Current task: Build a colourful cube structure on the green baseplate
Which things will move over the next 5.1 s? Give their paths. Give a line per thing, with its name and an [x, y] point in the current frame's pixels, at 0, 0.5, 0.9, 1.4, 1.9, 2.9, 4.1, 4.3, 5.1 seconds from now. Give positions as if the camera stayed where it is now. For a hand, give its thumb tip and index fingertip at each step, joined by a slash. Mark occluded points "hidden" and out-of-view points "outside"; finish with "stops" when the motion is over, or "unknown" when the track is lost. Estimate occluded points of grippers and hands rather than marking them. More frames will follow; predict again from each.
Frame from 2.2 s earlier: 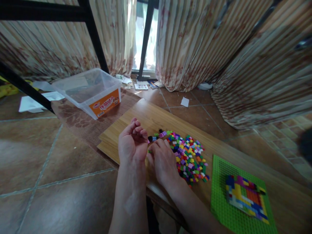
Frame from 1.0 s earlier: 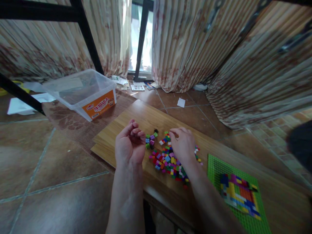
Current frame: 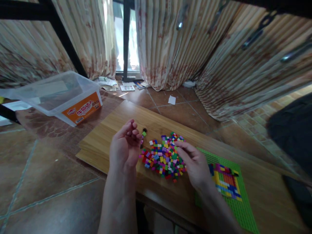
small lime green brick: [175, 145] [198, 155] [186, 148] [173, 140] [202, 156] hidden hidden hidden hidden
small yellow brick: hidden hidden hidden hidden [204, 157] [255, 171] [264, 175] hidden hidden
small orange-red brick: hidden hidden hidden hidden [208, 158] [267, 172] [278, 175] [270, 177] [228, 158]
left hand: [132, 125]/[132, 121] [204, 163]/[202, 159] [176, 142]/[174, 138] [180, 145]/[179, 140] [210, 163]/[208, 155] [225, 166]/[216, 159] [223, 163]/[215, 158] [224, 164]/[214, 159] [219, 169]/[223, 169]
right hand: [177, 149]/[173, 145] [202, 159]/[199, 154] [183, 169]/[181, 156] [181, 162]/[181, 151] [207, 161]/[202, 157] [261, 175]/[253, 166] [271, 178]/[267, 171] [262, 176]/[259, 174] [246, 174]/[241, 172]

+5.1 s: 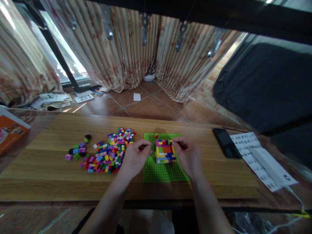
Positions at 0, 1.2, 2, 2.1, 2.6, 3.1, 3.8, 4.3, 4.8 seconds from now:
small yellow brick: hidden [137, 137] [145, 141] [146, 142] [159, 141] [171, 143] [161, 145] stops
left hand: [152, 147]/[154, 146] [139, 139]/[139, 135] [143, 143]/[146, 143] [146, 143]/[148, 144] [145, 141]/[145, 141] [138, 146]/[142, 148] [136, 147]/[140, 146] [153, 151]/[157, 147] [154, 152]/[158, 147]
right hand: [173, 142]/[172, 142] [144, 137]/[142, 136] [145, 144]/[145, 143] [146, 144]/[146, 143] [159, 142]/[160, 142] [172, 140]/[170, 139] [163, 146]/[159, 146] [161, 146]/[157, 145] [162, 146]/[160, 147]

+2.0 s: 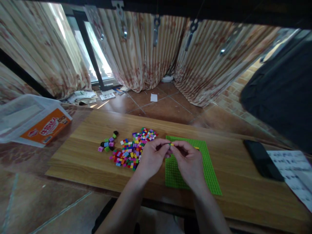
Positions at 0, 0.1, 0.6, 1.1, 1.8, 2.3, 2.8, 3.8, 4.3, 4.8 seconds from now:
small yellow brick: [172, 144] [173, 145] [187, 147] [197, 150] [186, 150] [184, 151] [183, 151] hidden hidden hidden
left hand: [170, 146]/[173, 146] [173, 147]/[175, 147] [172, 144]/[171, 144] [162, 148]/[165, 150] [159, 148]/[162, 148] [176, 155]/[180, 151] [177, 157]/[181, 151] [178, 158]/[181, 149] [178, 158]/[182, 151] [178, 157]/[183, 155]
right hand: [172, 147]/[170, 146] [173, 147]/[172, 146] [187, 148]/[187, 147] [200, 147]/[196, 145] [189, 152]/[183, 151] [185, 151]/[181, 150] [186, 151]/[183, 152] [188, 150]/[185, 150] [187, 150]/[183, 151] [187, 147]/[184, 150]

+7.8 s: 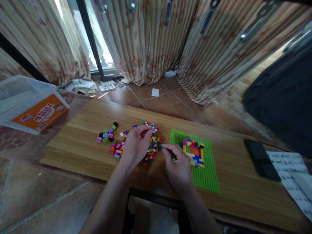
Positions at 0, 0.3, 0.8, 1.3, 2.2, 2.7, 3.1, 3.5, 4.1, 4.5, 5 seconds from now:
small dark green brick: [161, 148] [196, 141] [191, 144] [190, 145] hidden hidden hidden hidden hidden hidden hidden
left hand: [151, 131]/[155, 130] [158, 135]/[160, 133] [175, 149]/[179, 141] [181, 155]/[184, 145] [181, 156]/[184, 147] [181, 156]/[183, 148] [181, 157]/[185, 146] [180, 157]/[186, 146] [153, 128]/[154, 124] [134, 121]/[134, 118] [126, 123]/[125, 118]
right hand: [165, 149]/[160, 147] [199, 143]/[194, 140] [194, 146]/[189, 143] [193, 146]/[190, 143] [199, 144]/[195, 142] [193, 142]/[193, 140] [192, 141]/[191, 140] [191, 141]/[191, 141] [193, 149]/[190, 145] [154, 162]/[149, 161] [141, 163]/[136, 161]

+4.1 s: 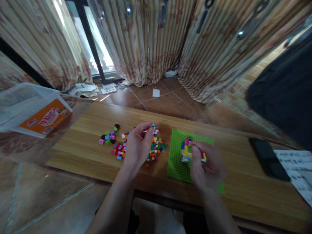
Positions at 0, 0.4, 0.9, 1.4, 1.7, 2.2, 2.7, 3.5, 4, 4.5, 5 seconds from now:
small red brick: hidden hidden hidden hidden [149, 152] [178, 141] [179, 143] [200, 142] [195, 142] stops
left hand: [153, 129]/[154, 125] [134, 123]/[134, 120] [126, 125]/[126, 120] [126, 125]/[126, 121] [134, 125]/[134, 123] [179, 146]/[183, 143] [177, 146]/[180, 148] [173, 142]/[173, 143] [175, 144]/[176, 146] stops
right hand: [194, 149]/[191, 145] [155, 163]/[150, 162] [143, 165]/[137, 162] [142, 162]/[138, 161] [152, 154]/[148, 151] [178, 143]/[177, 141] [180, 144]/[178, 145] [203, 142]/[201, 143] [197, 145]/[193, 144] stops

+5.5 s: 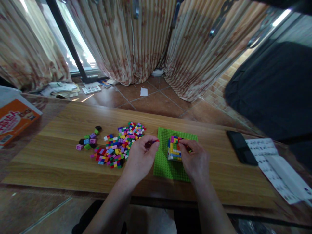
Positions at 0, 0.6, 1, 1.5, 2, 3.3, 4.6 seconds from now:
small red brick: [158, 140] [159, 141] [160, 141] [166, 146] [178, 143] [181, 143] [181, 143]
small purple brick: hidden hidden hidden hidden [166, 145] [160, 141] [161, 142]
left hand: [158, 143]/[161, 144] [159, 143]/[161, 145] [160, 144]/[163, 145] [163, 148]/[167, 142] [166, 146]/[169, 146] [162, 144]/[163, 142] [163, 144]/[165, 143]
right hand: [181, 143]/[178, 143] [181, 144]/[176, 145] [182, 144]/[178, 143] [169, 149]/[166, 145] [179, 144]/[176, 144] [183, 143]/[181, 143] [184, 144]/[179, 144]

